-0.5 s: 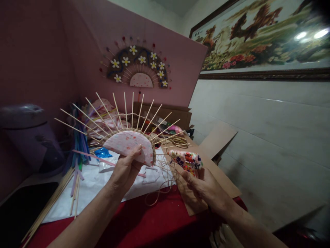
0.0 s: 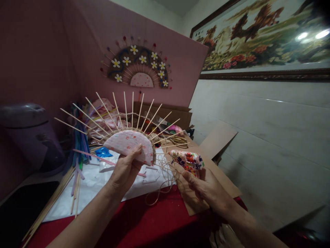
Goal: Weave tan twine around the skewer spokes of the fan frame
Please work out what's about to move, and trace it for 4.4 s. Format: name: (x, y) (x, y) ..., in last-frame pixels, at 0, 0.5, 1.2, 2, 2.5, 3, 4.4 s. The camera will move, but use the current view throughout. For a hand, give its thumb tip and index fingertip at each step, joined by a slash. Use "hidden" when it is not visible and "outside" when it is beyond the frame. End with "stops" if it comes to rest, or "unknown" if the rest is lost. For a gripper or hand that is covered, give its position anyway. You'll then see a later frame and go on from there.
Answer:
floral hot glue gun: (189, 161) (191, 161) (210, 145) (199, 164) stops
tan twine: (162, 179) (162, 179) (162, 179) (162, 179) (180, 198) (180, 200) (174, 201)
left hand: (142, 147)/(139, 142) (142, 147)/(139, 143) (140, 144)/(137, 140) (134, 143)/(134, 137) (138, 145)/(136, 142) (140, 146)/(139, 142) (140, 147)/(139, 140)
right hand: (181, 170)/(191, 186) (183, 170)/(191, 183) (203, 150)/(205, 152) (184, 166)/(175, 155) (176, 167)/(176, 160) (175, 169)/(175, 164) (171, 170)/(171, 163)

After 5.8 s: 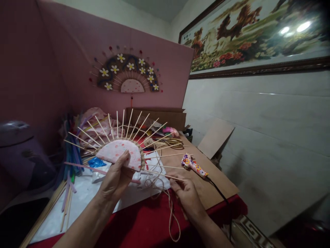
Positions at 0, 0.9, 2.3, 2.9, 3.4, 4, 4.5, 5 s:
pink semicircular fan frame with skewer spokes: (121, 152) (121, 151) (123, 152) (133, 151) (135, 152) (134, 156) stops
floral hot glue gun: (192, 165) (192, 165) (192, 165) (192, 165) (192, 165) (193, 165) (194, 155) (191, 140)
tan twine: (164, 192) (165, 193) (157, 182) stops
pink pipe cleaner: (99, 171) (99, 171) (99, 171) (99, 171) (99, 171) (99, 171) (99, 171) (108, 177)
left hand: (129, 153)/(127, 150) (129, 154)/(127, 151) (131, 155)/(132, 153) (141, 155)/(140, 154) (141, 153)/(140, 152) (139, 165)/(138, 163) (122, 172)/(121, 172) (70, 163)/(77, 162)
right hand: (169, 178)/(165, 175) (156, 175)/(158, 174) (173, 195)/(169, 189) (173, 197)/(168, 189) (173, 198)/(168, 191) (194, 170)/(197, 162) (197, 159)/(196, 159) (190, 147)/(189, 146)

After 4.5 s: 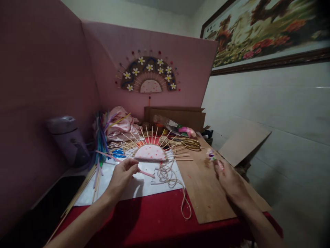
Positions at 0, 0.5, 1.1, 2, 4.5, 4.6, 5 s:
floral hot glue gun: (212, 157) (209, 140) (202, 144) (203, 145) hidden hidden (203, 143)
pink pipe cleaner: (119, 161) (127, 166) (130, 164) stops
left hand: (139, 164)/(138, 163) (100, 151)/(105, 151) (110, 150)/(111, 152) (111, 150)/(109, 149) (106, 142)/(107, 143) (107, 141)/(108, 141) (133, 129)/(132, 133)
right hand: (216, 162)/(214, 161) (208, 148)/(207, 146) (201, 154)/(202, 150) (202, 154)/(201, 152) unknown

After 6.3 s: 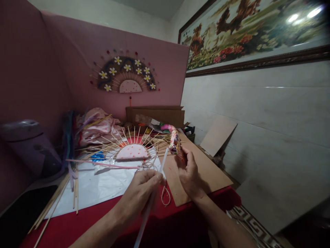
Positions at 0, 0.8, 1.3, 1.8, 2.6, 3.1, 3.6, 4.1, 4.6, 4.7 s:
pink semicircular fan frame with skewer spokes: (133, 151) (133, 151) (133, 151) (133, 151) (133, 151) (132, 146) (123, 141) (112, 134) (113, 141) (112, 141)
floral hot glue gun: (176, 142) (171, 145) (171, 147) (171, 148) (178, 145) (181, 148) (200, 146) (186, 156) stops
long translucent glue stick: (153, 198) (143, 198) (145, 200) (146, 200) (215, 149) (215, 155) (248, 171) (180, 186) (163, 186) (163, 186)
left hand: (164, 173)/(164, 187) (157, 173)/(162, 187) (156, 173)/(161, 186) (157, 176)/(161, 190) (126, 160)/(125, 153) (125, 146)/(128, 147) (123, 146)/(119, 145) (115, 140)/(111, 137) (120, 148)/(112, 146) (119, 149)/(112, 147)
right hand: (177, 157)/(179, 149) (174, 157)/(176, 149) (176, 158)/(178, 149) (175, 160)/(176, 151) (176, 153)/(177, 153) (177, 154)/(179, 156) (192, 151)/(194, 152) (189, 159)/(189, 158) (159, 154)/(157, 145) (153, 156)/(152, 144)

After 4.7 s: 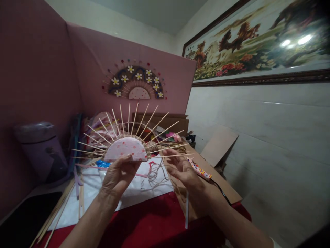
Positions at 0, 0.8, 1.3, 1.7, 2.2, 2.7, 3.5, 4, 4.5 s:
pink semicircular fan frame with skewer spokes: (126, 147) (130, 148) (131, 150) (134, 149) (136, 149) (137, 149) (134, 149) (133, 152) (133, 152)
tan twine: (157, 175) (192, 180) (194, 183) (186, 188) (171, 193) (166, 189) (175, 188) (174, 198) (173, 212)
left hand: (132, 156)/(126, 154) (135, 156)/(132, 155) (133, 159)/(132, 157) (138, 158)/(138, 157) (139, 157)/(139, 158) (141, 159)/(139, 159) (138, 157)/(136, 156) stops
right hand: (168, 166)/(165, 153) (192, 169)/(187, 161) (192, 169)/(191, 166) (185, 176)/(184, 175) (169, 183)/(170, 182) (168, 180)/(168, 180) (185, 209)/(181, 212) unknown

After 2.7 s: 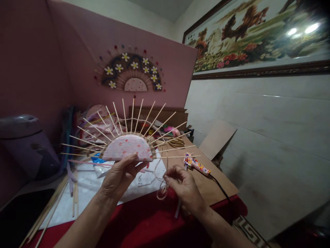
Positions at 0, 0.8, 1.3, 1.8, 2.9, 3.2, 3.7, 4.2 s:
pink semicircular fan frame with skewer spokes: (128, 145) (124, 145) (121, 146) (122, 146) (126, 145) (127, 145) (123, 154) (120, 153)
tan twine: (163, 185) (173, 183) (172, 194) (170, 209) (165, 205) stops
left hand: (136, 155)/(135, 156) (134, 153)/(131, 152) (132, 151)/(130, 152) (133, 152)/(131, 151) (134, 154)/(133, 154) (136, 156)/(135, 154) (144, 156)/(151, 153) (143, 156)/(149, 152)
right hand: (165, 176)/(165, 176) (183, 205)/(178, 208) unknown

